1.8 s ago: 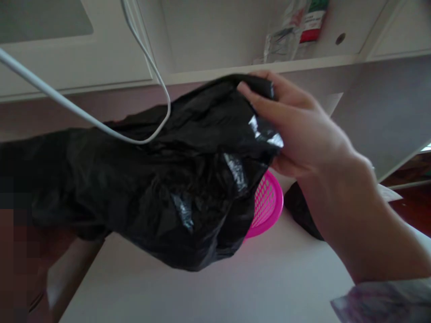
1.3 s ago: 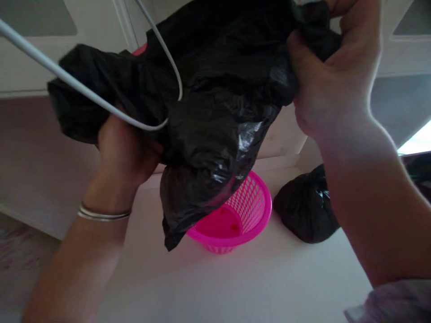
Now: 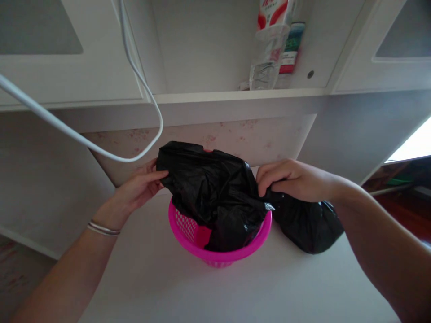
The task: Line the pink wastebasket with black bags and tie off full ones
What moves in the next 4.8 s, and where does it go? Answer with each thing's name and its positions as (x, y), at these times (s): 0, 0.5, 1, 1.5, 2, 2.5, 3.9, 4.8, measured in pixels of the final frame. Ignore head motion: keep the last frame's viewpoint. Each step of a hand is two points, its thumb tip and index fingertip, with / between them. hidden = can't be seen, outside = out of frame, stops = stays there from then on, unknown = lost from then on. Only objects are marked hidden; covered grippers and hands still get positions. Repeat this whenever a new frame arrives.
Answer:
empty black plastic bag: (215, 193) (215, 206) (218, 211) (222, 220) (220, 235) (219, 228) (220, 225) (216, 234)
left hand: (172, 172)/(174, 159) (157, 196)/(158, 188) (187, 194)/(190, 178) (161, 251)/(171, 252) (182, 277)/(185, 287) (134, 232)/(145, 234) unknown
right hand: (266, 188)/(262, 200) (270, 209)/(259, 212) (281, 241)/(263, 245) (319, 215)/(281, 222) (278, 231)/(278, 221) (280, 201)/(277, 191) (248, 170)/(245, 174) (233, 172)/(230, 170)

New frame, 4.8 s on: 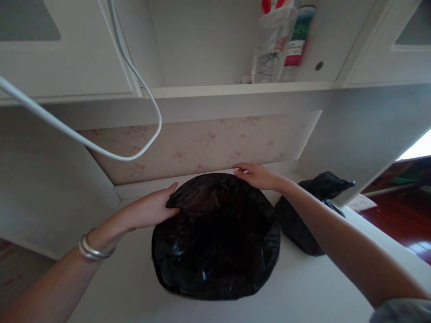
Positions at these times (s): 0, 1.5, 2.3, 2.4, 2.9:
empty black plastic bag: (215, 237) (209, 256) (207, 267) (204, 269) (207, 267)
right hand: (234, 172)/(231, 169) (226, 188)/(221, 184) (227, 199)/(227, 187) (226, 201)/(222, 190) (232, 203)/(226, 189)

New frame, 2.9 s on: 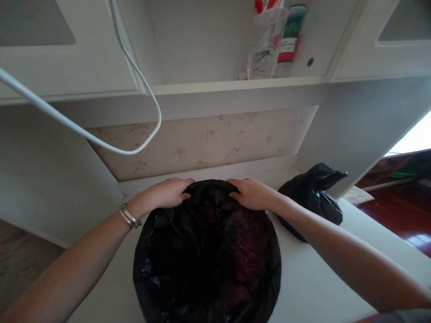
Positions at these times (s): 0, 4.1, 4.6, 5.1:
empty black plastic bag: (207, 251) (214, 240) (213, 248) (203, 248)
right hand: (230, 194)/(224, 182) (274, 246)/(270, 247) (279, 254)/(274, 237) (273, 267)/(266, 236)

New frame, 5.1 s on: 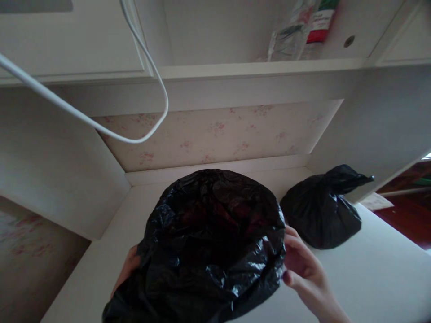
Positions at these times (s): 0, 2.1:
empty black plastic bag: (209, 247) (219, 213)
left hand: (145, 270)/(144, 258) (151, 230)/(152, 221)
right hand: (285, 274)/(277, 240) (281, 192)/(273, 190)

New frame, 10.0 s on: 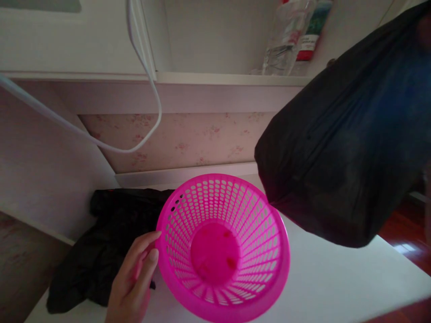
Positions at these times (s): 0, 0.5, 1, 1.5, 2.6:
pink plastic wastebasket: (222, 247) (221, 263) (201, 261) (227, 256) (227, 256)
tied full black bag: hidden (241, 187) (219, 223) (210, 250) (217, 253)
left hand: (155, 250)/(157, 236) (157, 250)/(163, 237) (156, 247)/(162, 236) (159, 253)/(166, 248) (195, 244)/(197, 263)

